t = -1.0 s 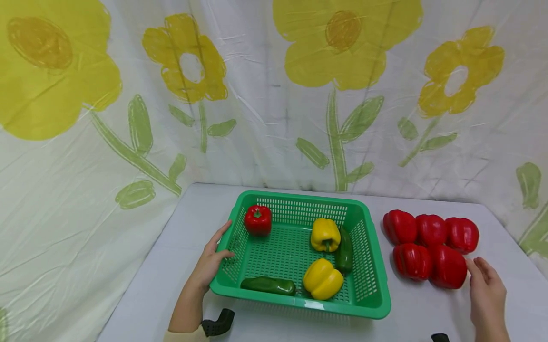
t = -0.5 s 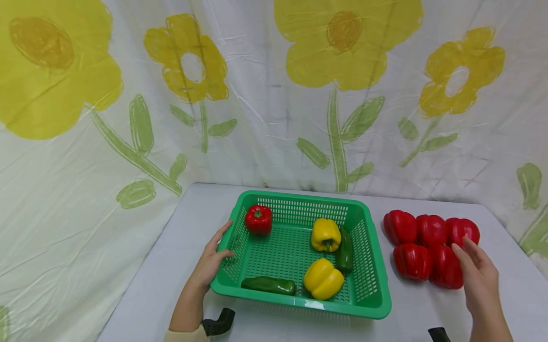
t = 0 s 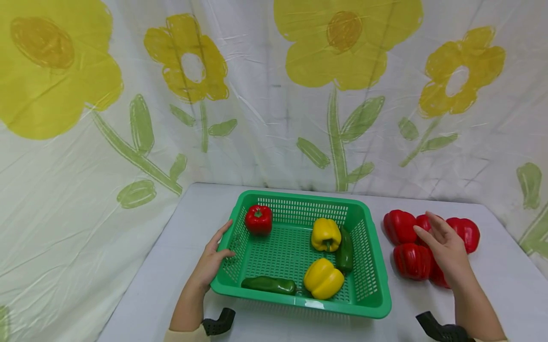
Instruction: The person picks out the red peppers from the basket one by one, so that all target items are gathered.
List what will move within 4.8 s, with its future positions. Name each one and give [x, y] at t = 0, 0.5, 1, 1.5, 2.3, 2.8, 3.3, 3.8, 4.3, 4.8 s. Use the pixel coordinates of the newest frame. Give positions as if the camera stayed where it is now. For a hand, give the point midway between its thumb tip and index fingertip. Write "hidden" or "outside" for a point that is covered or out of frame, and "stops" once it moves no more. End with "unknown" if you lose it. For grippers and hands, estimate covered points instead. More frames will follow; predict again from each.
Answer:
right hand: [420, 220] [387, 202] [348, 202] [312, 207] [280, 214] [268, 216] [261, 221] stops

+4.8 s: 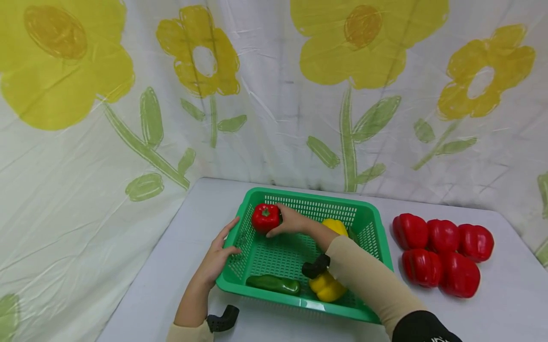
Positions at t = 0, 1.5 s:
red bell pepper: [266, 219] [312, 223]
right hand: [265, 222] [309, 221]

